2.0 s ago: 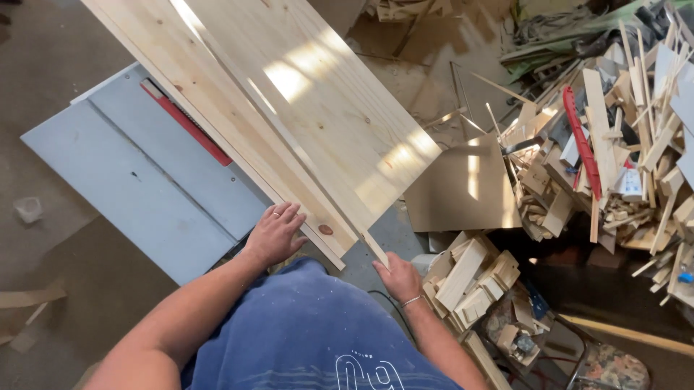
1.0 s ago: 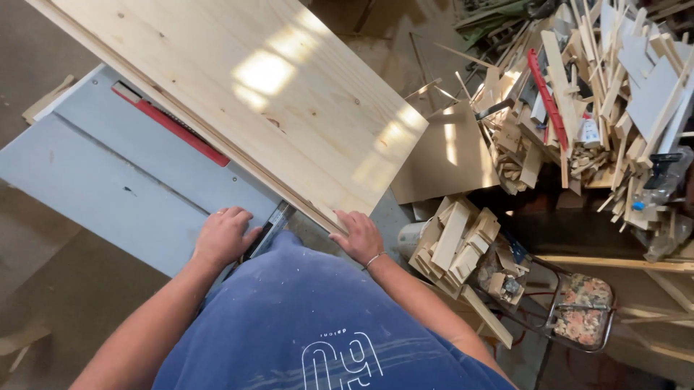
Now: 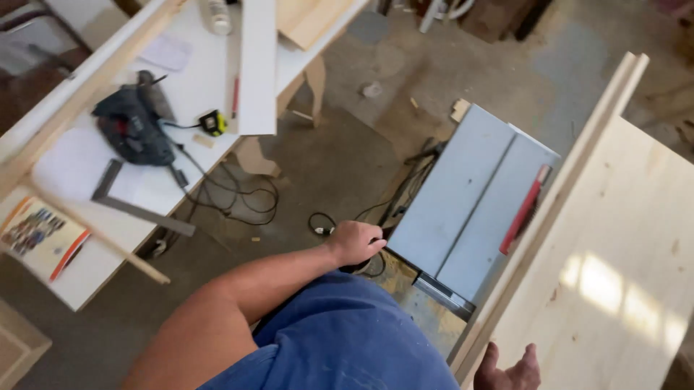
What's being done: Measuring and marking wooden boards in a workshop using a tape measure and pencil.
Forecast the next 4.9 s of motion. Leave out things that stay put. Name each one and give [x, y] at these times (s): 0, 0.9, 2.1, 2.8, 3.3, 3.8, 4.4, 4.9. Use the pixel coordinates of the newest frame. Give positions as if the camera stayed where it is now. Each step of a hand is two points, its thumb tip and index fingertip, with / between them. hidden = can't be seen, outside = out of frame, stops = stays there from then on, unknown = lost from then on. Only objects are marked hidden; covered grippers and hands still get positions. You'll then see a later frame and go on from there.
corded jigsaw: [136, 125] [136, 125] [153, 114] [326, 27] outside outside outside outside
left hand: [384, 241]/[375, 242] [148, 173]/[140, 170] [166, 120]/[131, 108] [339, 47]/[337, 18] outside outside outside outside
right hand: [493, 344]/[535, 347] [232, 189]/[236, 145] [317, 272]/[327, 262] [310, 177]/[297, 152] [408, 144]/[412, 151] [481, 39]/[481, 48] outside outside

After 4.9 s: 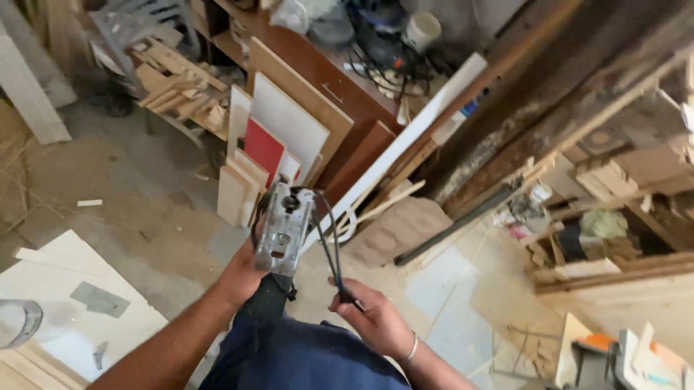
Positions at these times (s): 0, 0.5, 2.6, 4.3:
corded jigsaw: [280, 238] [248, 148] [191, 54] hidden
left hand: [278, 257]/[281, 211] [252, 150]/[271, 157] [191, 66]/[186, 55] [367, 264]/[364, 270]
right hand: [338, 305]/[330, 283] [276, 185]/[290, 213] [242, 165]/[248, 175] [307, 359]/[318, 349]

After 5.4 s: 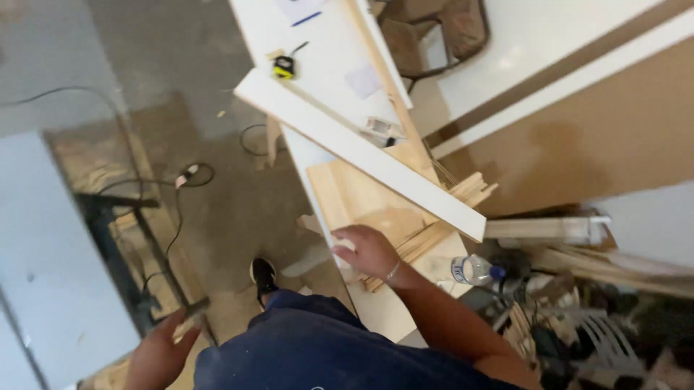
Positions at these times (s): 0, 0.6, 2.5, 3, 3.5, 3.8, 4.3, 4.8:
long white board: [363, 155] [363, 155] outside outside outside [275, 39] outside outside
small wooden block: hidden [261, 55] [261, 55] [261, 55] [261, 55] [261, 55] [286, 56] [271, 45]
left hand: [202, 320]/[183, 313] [227, 162]/[232, 144] unknown
right hand: [333, 248]/[330, 233] [340, 226]/[359, 224] [279, 45]/[300, 12] [289, 80]/[314, 62] [293, 90]/[317, 73] [287, 80]/[299, 74] [275, 95]/[283, 92] [287, 105]/[288, 104]

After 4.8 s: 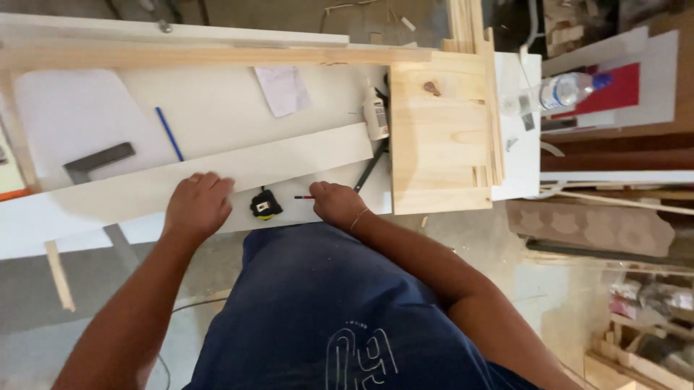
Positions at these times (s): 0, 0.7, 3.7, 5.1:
red pencil: [307, 197] hidden hidden outside
small wooden block: [237, 194] [217, 219] stops
notched pine panel: [439, 135] [433, 139] [482, 107] [617, 50]
long pine batten: [195, 54] [195, 54] outside hidden
left hand: [224, 195]/[228, 185] [316, 190]/[310, 182] outside [334, 351]/[324, 354]
right hand: [325, 201]/[323, 199] [487, 205]/[469, 214] [575, 144]/[587, 135] outside

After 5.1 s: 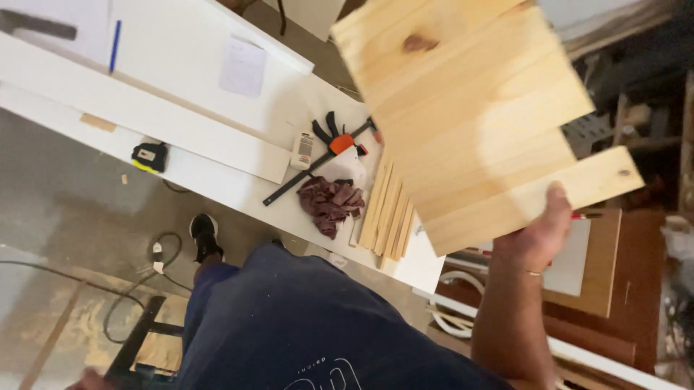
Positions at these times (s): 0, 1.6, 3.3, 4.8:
red pencil: [577, 217] outside hidden [268, 53]
notched pine panel: [472, 119] outside [457, 256] [357, 169]
black and orange bar clamp: [331, 152] [405, 165] hidden hidden
left hand: [121, 356]/[106, 353] [359, 170]/[361, 150] outside outside
right hand: [553, 187]/[550, 158] outside [444, 326]/[480, 321] [256, 63]/[278, 48]

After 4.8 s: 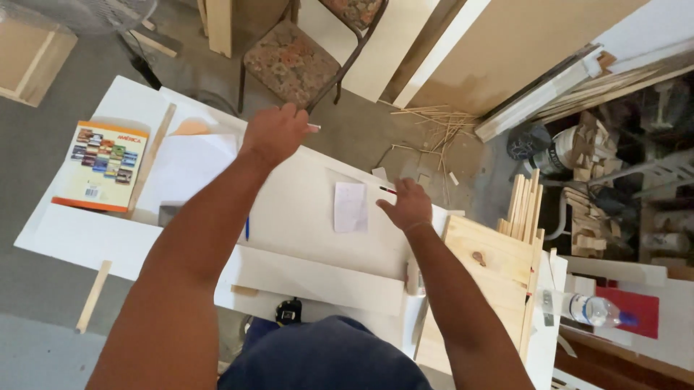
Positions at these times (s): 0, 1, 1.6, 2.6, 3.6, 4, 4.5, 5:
red pencil: [389, 191] [362, 183] [363, 184] [358, 192] [385, 197] [403, 207] [402, 213] [406, 213]
white strip with holes: [314, 160] [303, 158] [309, 163] [309, 163] [317, 165] [318, 169] [323, 183] [329, 184]
metal screw clamp: [308, 128] [288, 124] [285, 123] [291, 125] [303, 127] [322, 114] [331, 122] [332, 124]
left hand: [313, 127]/[294, 127] [296, 129]/[298, 104] [299, 119]/[290, 144] [305, 120]/[299, 134] [311, 128]/[315, 128] [330, 116]/[333, 111] [337, 126]/[341, 120] [342, 128]/[340, 133]
right hand: [381, 203]/[396, 183] [365, 182]/[372, 180] [368, 184]/[374, 182] [368, 190]/[366, 184] [380, 201]/[390, 184] [400, 212]/[405, 195] [401, 220]/[403, 201] [403, 221]/[407, 202]

